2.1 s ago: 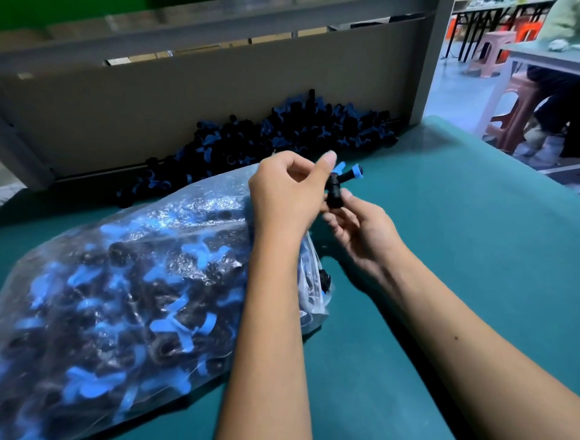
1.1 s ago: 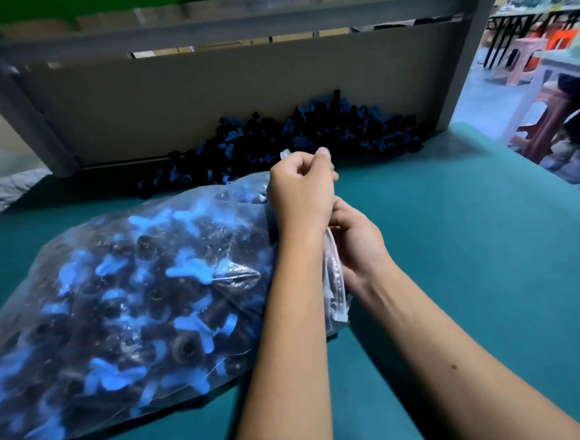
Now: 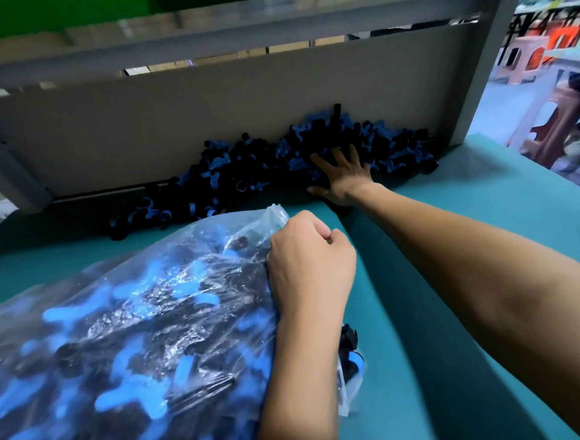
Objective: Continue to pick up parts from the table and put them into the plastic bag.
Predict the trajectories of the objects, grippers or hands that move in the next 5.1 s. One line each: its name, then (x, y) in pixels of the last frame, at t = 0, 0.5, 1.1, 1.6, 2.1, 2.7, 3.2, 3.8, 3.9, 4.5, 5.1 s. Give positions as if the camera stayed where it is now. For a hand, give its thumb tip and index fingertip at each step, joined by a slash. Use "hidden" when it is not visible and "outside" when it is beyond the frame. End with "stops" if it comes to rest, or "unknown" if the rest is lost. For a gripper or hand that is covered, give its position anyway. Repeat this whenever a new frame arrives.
clear plastic zip bag of parts: (168, 340) (152, 368) (138, 397) (139, 384) (139, 384) (135, 403) outside (131, 411) (131, 402) stops
black tee valve with blue handle: hidden (353, 230) (386, 276) (378, 256) (381, 251) (408, 240) hidden hidden hidden hidden hidden
black tee valve with blue handle: hidden hidden hidden hidden hidden (395, 307) (395, 307) (395, 307) (395, 307) (390, 282) (395, 275)
left hand: (330, 226)/(327, 238) (342, 240)/(339, 248) (360, 279)/(380, 251) (365, 266)/(357, 258) (367, 263)/(353, 254) (360, 185)/(343, 240) (391, 126)/(377, 183) (385, 214)/(373, 261) (371, 221)/(364, 259) (362, 227)/(359, 259) (363, 246)/(350, 214)
right hand: (309, 190)/(316, 156) (340, 249)/(344, 224) (397, 255)/(391, 262) (414, 255)/(404, 252) (418, 244)/(414, 241) (407, 254)/(382, 258) (309, 291)/(316, 313) (320, 307)/(313, 302) (330, 308)/(317, 286) (355, 287)/(360, 287) (397, 249)/(387, 270)

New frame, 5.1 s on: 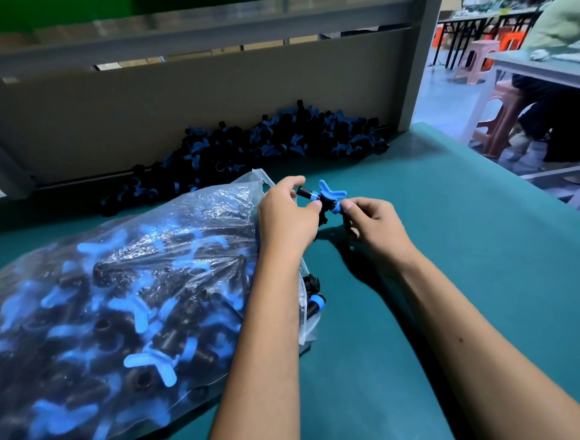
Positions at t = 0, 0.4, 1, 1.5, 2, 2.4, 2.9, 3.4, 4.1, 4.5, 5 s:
clear plastic zip bag of parts: (145, 308) (145, 308) (145, 308) (144, 307) (136, 314) (120, 318) (140, 316) (162, 286) (163, 284) (148, 302) (148, 302)
black tee valve with blue handle: (325, 200) (330, 202) (337, 195) (334, 190) (300, 225) hidden hidden hidden hidden hidden hidden
black tee valve with blue handle: hidden hidden hidden hidden hidden hidden hidden hidden (316, 185) (331, 214) (337, 202)
left hand: (314, 198)/(304, 175) (324, 197)/(316, 193) (322, 195)/(312, 194) (327, 178)/(319, 199) (294, 136)/(303, 161) (321, 120)/(326, 139) (304, 172)/(308, 194) (317, 201)/(319, 212) (314, 193)/(307, 212) (319, 196)/(315, 206) (321, 197)/(305, 196)
right hand: (342, 202)/(336, 219) (343, 200)/(341, 200) (357, 189)/(355, 193) (339, 200)/(335, 202) (304, 224)/(304, 216) (283, 242)/(282, 234) (310, 242)/(298, 227) (325, 170)/(323, 161) (332, 190)/(333, 183) (337, 214)/(344, 202) (360, 188)/(357, 200)

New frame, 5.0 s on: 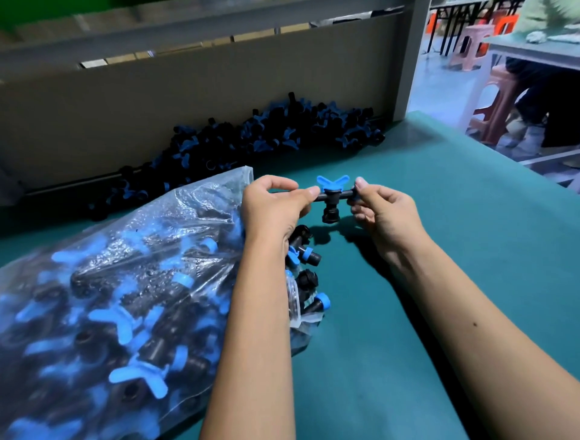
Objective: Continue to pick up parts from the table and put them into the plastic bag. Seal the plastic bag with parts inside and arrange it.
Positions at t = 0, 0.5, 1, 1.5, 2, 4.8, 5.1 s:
clear plastic zip bag of parts: (136, 308) (136, 308) (140, 312) (120, 329) (124, 323) hidden (265, 169)
black tee valve with blue handle: (332, 198) (334, 195) (351, 185) (315, 207) hidden hidden hidden
left hand: (315, 192)/(298, 192) (317, 186)/(303, 192) (291, 149)/(297, 181) (287, 140)/(283, 172) (336, 160)/(320, 183) unknown
right hand: (355, 182)/(352, 195) (362, 180)/(365, 191) (357, 191)/(339, 205) (327, 194)/(325, 218) (264, 264)/(261, 246) unknown

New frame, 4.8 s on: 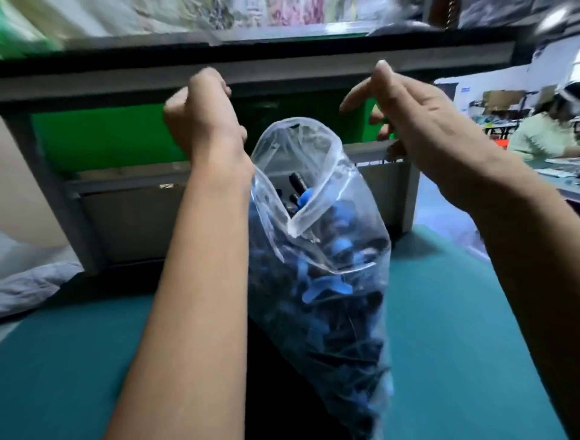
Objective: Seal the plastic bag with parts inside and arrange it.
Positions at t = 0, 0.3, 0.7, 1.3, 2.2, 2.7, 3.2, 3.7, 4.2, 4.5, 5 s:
clear plastic zip bag of parts: hidden (326, 292) (314, 275) (313, 266) (333, 247) (340, 245) (343, 253) (341, 259) (342, 255) stops

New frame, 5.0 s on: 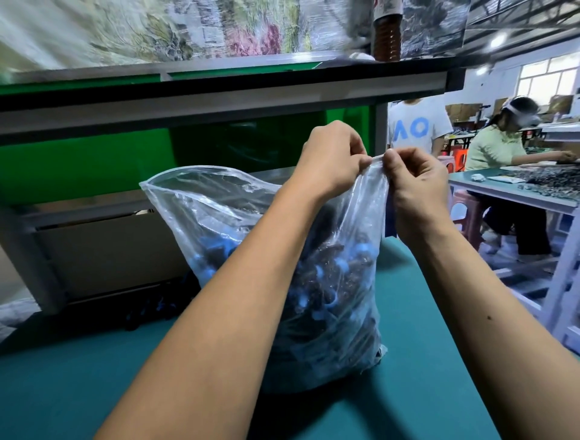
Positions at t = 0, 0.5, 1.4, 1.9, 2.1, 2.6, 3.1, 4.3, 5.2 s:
clear plastic zip bag of parts: (304, 277) (302, 276) (302, 277) (300, 277) (300, 277) (291, 279) (294, 279) (291, 285) (287, 278)
left hand: (370, 158)/(363, 166) (349, 156)/(343, 174) (362, 158)/(354, 164) (349, 161)/(343, 168) (337, 176)/(330, 177) (322, 169)/(315, 177) (319, 168)/(310, 172) (276, 180)/(269, 179) (195, 179)/(194, 179)
right hand: (386, 154)/(381, 159) (394, 154)/(389, 161) (367, 160)/(370, 166) (356, 159)/(359, 161) (365, 161)/(369, 162) (328, 162)/(328, 157) (325, 170)/(324, 172) (296, 175)/(297, 176) (295, 174)/(307, 180)

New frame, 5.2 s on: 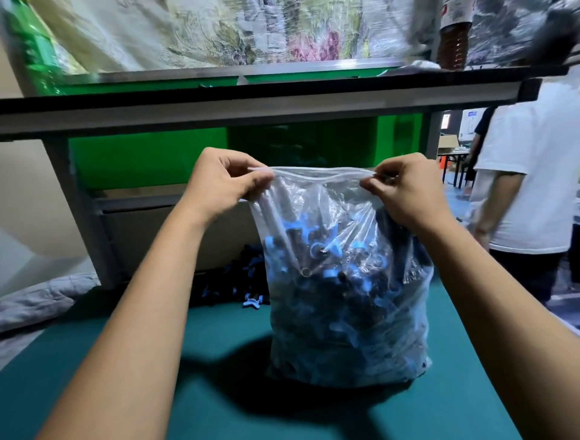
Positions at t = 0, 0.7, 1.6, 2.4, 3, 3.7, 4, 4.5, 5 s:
left hand: (268, 176)/(269, 176) (274, 170)/(271, 171) (268, 161)/(267, 168) (278, 167)/(279, 173) (309, 167)/(306, 173) (286, 158)/(280, 172) (274, 160)/(273, 176) (262, 168)/(269, 194) (259, 167)/(266, 193)
right hand: (360, 177)/(370, 184) (268, 169)/(281, 168) (273, 164)/(279, 173) (299, 164)/(308, 173) (313, 171)/(322, 178) (363, 158)/(395, 192) (376, 154)/(411, 192) (396, 151)/(428, 194) (406, 151)/(416, 194)

